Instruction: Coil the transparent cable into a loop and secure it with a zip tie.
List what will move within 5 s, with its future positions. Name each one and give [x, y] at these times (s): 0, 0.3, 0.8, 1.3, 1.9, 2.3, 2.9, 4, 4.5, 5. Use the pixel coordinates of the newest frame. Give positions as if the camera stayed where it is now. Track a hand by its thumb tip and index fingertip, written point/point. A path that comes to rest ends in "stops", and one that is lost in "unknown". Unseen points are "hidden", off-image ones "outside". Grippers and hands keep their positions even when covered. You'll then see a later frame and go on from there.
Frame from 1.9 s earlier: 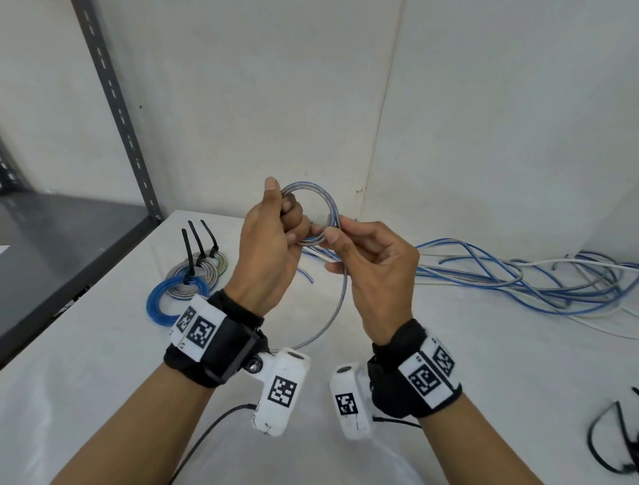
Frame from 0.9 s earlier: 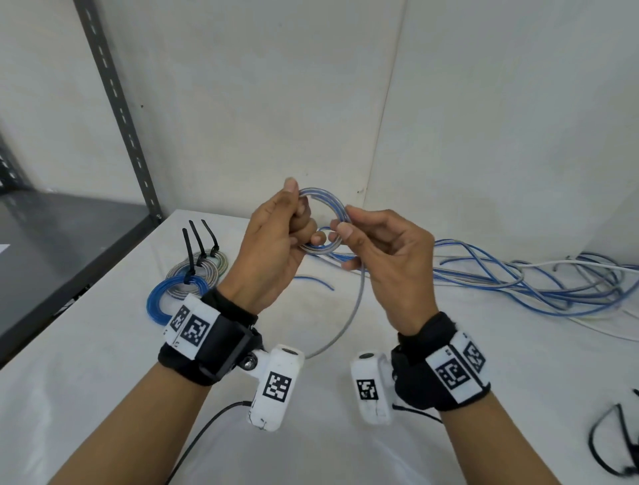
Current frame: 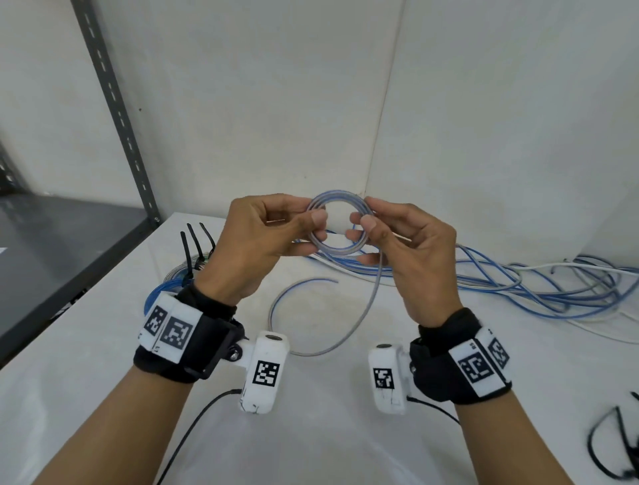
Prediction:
transparent blue-tinted cable: [338, 223] [336, 263] [314, 224] [340, 267] [323, 217] [334, 267] [337, 232] [326, 270] [316, 234] [329, 259]
left hand: [319, 216]/[320, 215] [331, 213]/[335, 254] [286, 179]/[301, 210] [337, 217]/[333, 254] [287, 181]/[308, 212] [332, 253]/[332, 251] [322, 217]/[328, 225] [337, 227]/[332, 248] [313, 194]/[306, 211] [319, 240]/[319, 244]
right hand: [370, 218]/[368, 204] [354, 241]/[345, 231] [345, 233]/[344, 222] [360, 242]/[352, 233] [346, 231]/[353, 223] [357, 252]/[354, 243] [364, 226]/[358, 207] [351, 251]/[350, 244] [343, 236]/[349, 216] [358, 238]/[356, 224]

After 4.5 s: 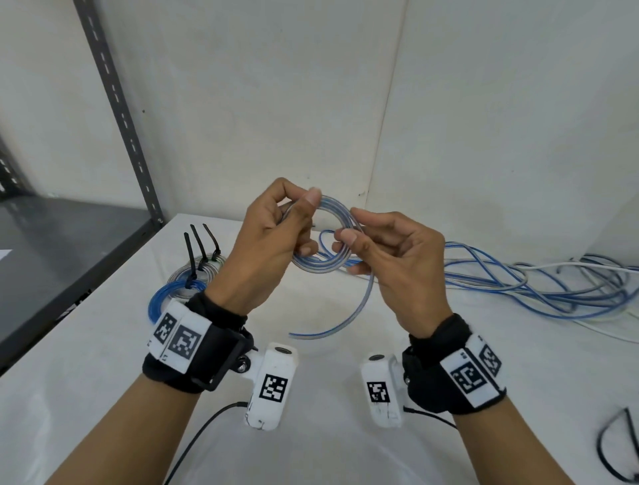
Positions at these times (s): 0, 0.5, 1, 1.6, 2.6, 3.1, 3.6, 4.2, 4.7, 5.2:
transparent blue-tinted cable: [321, 234] [333, 259] [334, 267] [321, 228] [318, 225] [338, 232] [340, 257] [342, 256] [340, 241] [357, 273]
left hand: [317, 194]/[310, 212] [323, 241]/[323, 245] [335, 222]/[343, 257] [298, 182]/[309, 218] [304, 183]/[307, 215] [331, 221]/[334, 223] [328, 268]/[333, 250] [329, 248]/[328, 243] [328, 237]/[328, 220] [350, 225]/[353, 256]
right hand: [347, 236]/[353, 216] [363, 239]/[360, 224] [360, 244]/[358, 234] [352, 234]/[356, 222] [350, 232]/[352, 208] [364, 230]/[373, 222] [367, 240]/[370, 232] [368, 236]/[363, 226] [362, 237]/[375, 224] [377, 257]/[382, 246]

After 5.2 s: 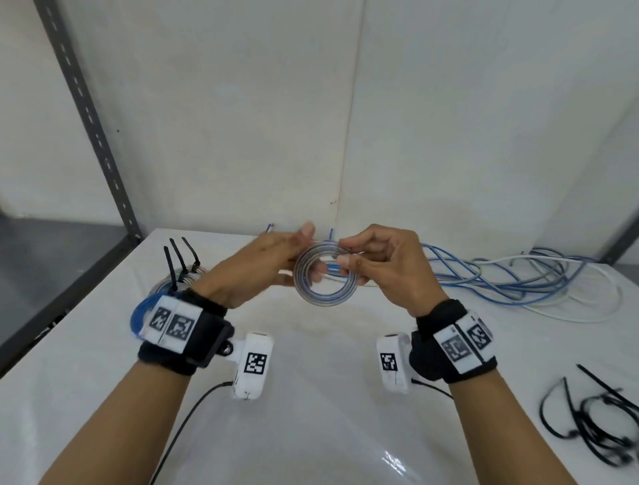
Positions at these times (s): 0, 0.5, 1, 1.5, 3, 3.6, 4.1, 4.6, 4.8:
transparent blue-tinted cable: [326, 274] [415, 329] [453, 373] [353, 312] [299, 269] [306, 264] [304, 269] [312, 275] [325, 283]
black zip tie: hidden hidden hidden [399, 291] [317, 262] [326, 259] [324, 264] [327, 263] [336, 266]
left hand: [316, 232]/[322, 259] [419, 291]/[419, 319] [463, 337]/[452, 367] [345, 276]/[345, 300] [301, 244]/[313, 245] [309, 249]/[318, 250] [310, 244]/[320, 244] [319, 250]/[325, 258] [327, 259]/[334, 268]
right hand: [342, 259]/[346, 249] [446, 314]/[449, 308] [546, 392]/[567, 393] [394, 274]/[400, 283] [319, 265]/[319, 273] [327, 258]/[321, 262] [325, 266]/[324, 274] [331, 253]/[325, 243] [340, 244]/[334, 243]

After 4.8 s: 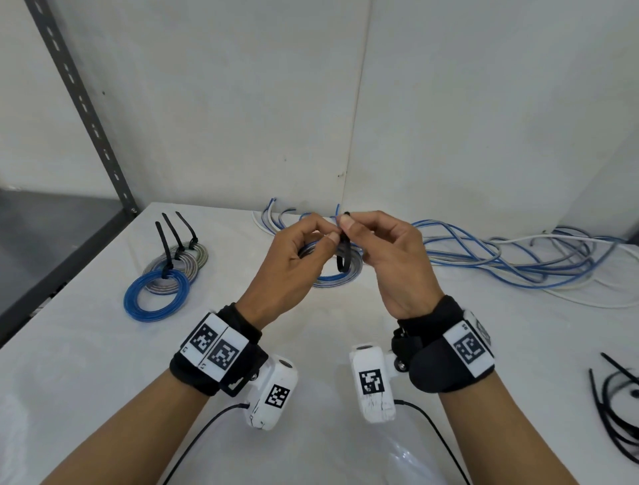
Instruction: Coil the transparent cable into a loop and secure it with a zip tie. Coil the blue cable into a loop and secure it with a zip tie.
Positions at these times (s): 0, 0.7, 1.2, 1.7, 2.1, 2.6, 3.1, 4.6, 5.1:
transparent blue-tinted cable: [330, 264] [348, 292] [350, 292] [303, 258] [210, 275] [145, 292] [138, 315] [135, 310] [135, 310]
black zip tie: [343, 245] [371, 240] [375, 237] [308, 225] [180, 259] [144, 255] [152, 275] [141, 265] [141, 265]
blue cable: hidden hidden hidden hidden hidden hidden hidden [354, 231] [350, 186]
left hand: [333, 238]/[341, 248] [366, 263]/[356, 281] [369, 263]/[358, 280] [324, 258]/[292, 253] [204, 287]/[200, 264] [119, 297]/[124, 289] [117, 310]/[115, 302] [303, 260]/[306, 252] [350, 202]/[350, 179]
right hand: [348, 221]/[341, 220] [384, 207]/[376, 206] [390, 200]/[382, 200] [307, 189]/[311, 191] [178, 245]/[192, 212] [173, 287]/[182, 290] [157, 320]/[169, 311] [376, 246]/[374, 241] [362, 175]/[360, 177]

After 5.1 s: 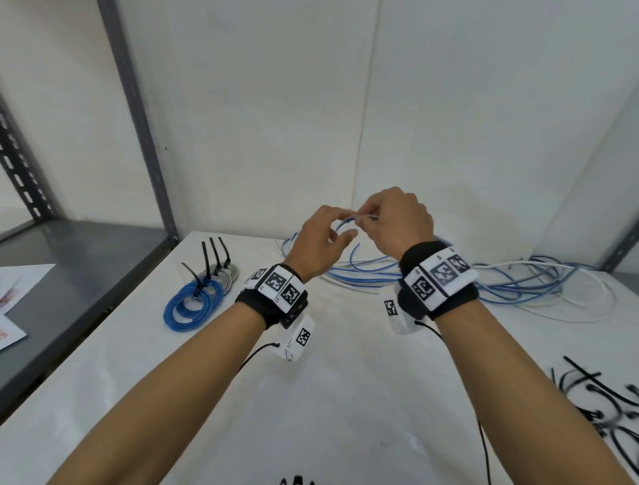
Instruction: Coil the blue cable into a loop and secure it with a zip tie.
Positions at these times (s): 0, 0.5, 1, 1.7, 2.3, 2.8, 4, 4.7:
blue cable: [351, 218] [344, 146] [335, 148] [310, 179] [316, 229] [341, 238] [324, 222] [323, 238]
left hand: [352, 229]/[352, 214] [306, 188]/[317, 203] [251, 187]/[259, 200] [248, 216]/[262, 226] [284, 229]/[295, 227] [315, 239]/[320, 223] [312, 222]/[318, 222] [337, 250]/[339, 248]
right hand: [360, 210]/[359, 212] [393, 156]/[392, 161] [430, 220]/[432, 220] [384, 241]/[390, 247] [355, 239]/[361, 225] [372, 239]/[356, 231] [341, 234]/[343, 228] [340, 237]/[337, 224]

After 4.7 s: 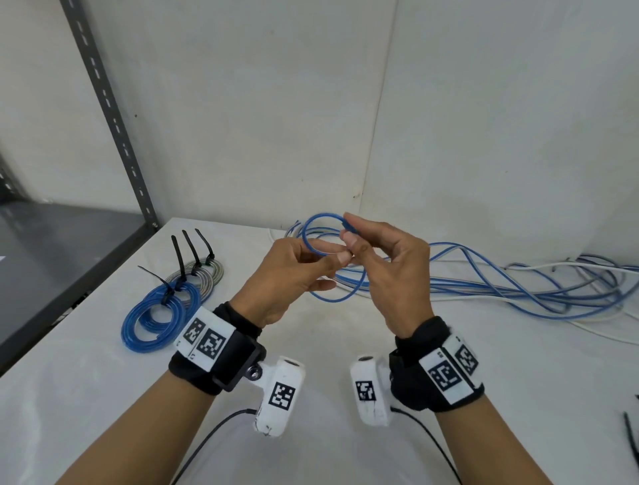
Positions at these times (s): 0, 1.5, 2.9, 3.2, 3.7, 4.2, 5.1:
blue cable: [327, 238] [322, 233] [321, 251] [317, 238] [333, 273] [324, 238] [330, 242]
left hand: [345, 254]/[349, 250] [297, 194]/[294, 229] [304, 210]/[306, 237] [289, 205]/[296, 232] [336, 247]/[334, 262] [314, 216]/[320, 228] [321, 227]/[323, 235]
right hand: [350, 237]/[347, 219] [348, 238]/[348, 228] [345, 243]/[341, 233] [336, 246]/[343, 235] [346, 254]/[345, 248] [346, 239]/[348, 220] [355, 238]/[354, 227]

